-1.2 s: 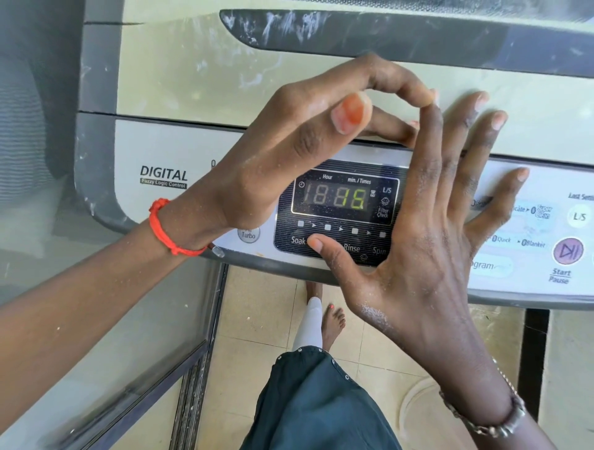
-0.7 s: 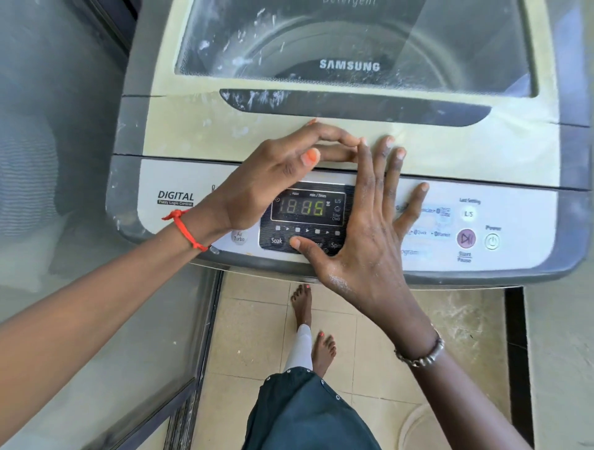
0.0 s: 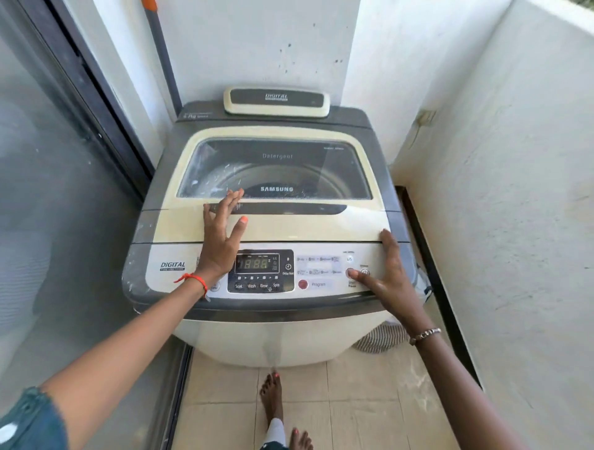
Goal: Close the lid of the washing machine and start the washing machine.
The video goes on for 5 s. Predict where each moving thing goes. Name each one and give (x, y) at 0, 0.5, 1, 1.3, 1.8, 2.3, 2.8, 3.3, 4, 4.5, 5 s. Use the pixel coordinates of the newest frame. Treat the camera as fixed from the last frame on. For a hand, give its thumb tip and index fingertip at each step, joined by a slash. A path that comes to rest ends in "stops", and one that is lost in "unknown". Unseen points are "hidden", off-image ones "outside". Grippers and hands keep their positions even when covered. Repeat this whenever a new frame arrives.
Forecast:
left hand: (244, 217)/(243, 196) (241, 220)/(247, 199) (241, 220)/(250, 199) (240, 218)/(249, 199) (236, 215)/(247, 201) (246, 236)/(244, 193) (246, 236)/(243, 193) (245, 236)/(242, 192) (246, 234)/(243, 189) (246, 233)/(230, 182) (244, 237)/(232, 186)
right hand: (348, 272)/(381, 231) (347, 277)/(379, 233) (347, 271)/(382, 223) (347, 269)/(381, 224) (335, 267)/(377, 215) (331, 246)/(353, 200) (331, 245)/(354, 200) (331, 245)/(353, 201) (331, 240)/(354, 201) (324, 234)/(349, 200) (323, 230)/(352, 199)

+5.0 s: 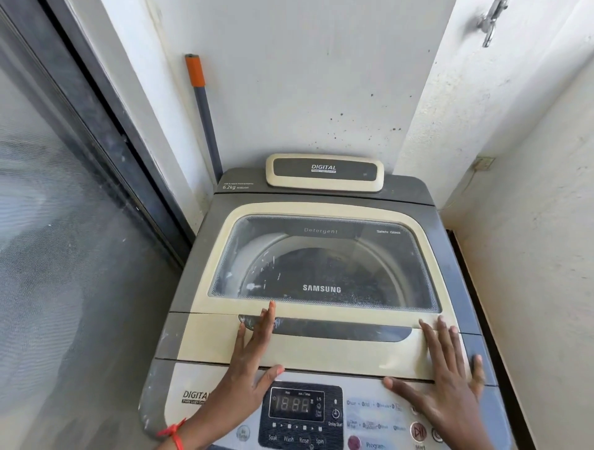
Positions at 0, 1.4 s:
right hand: (387, 382)/(418, 318) (385, 369)/(421, 323)

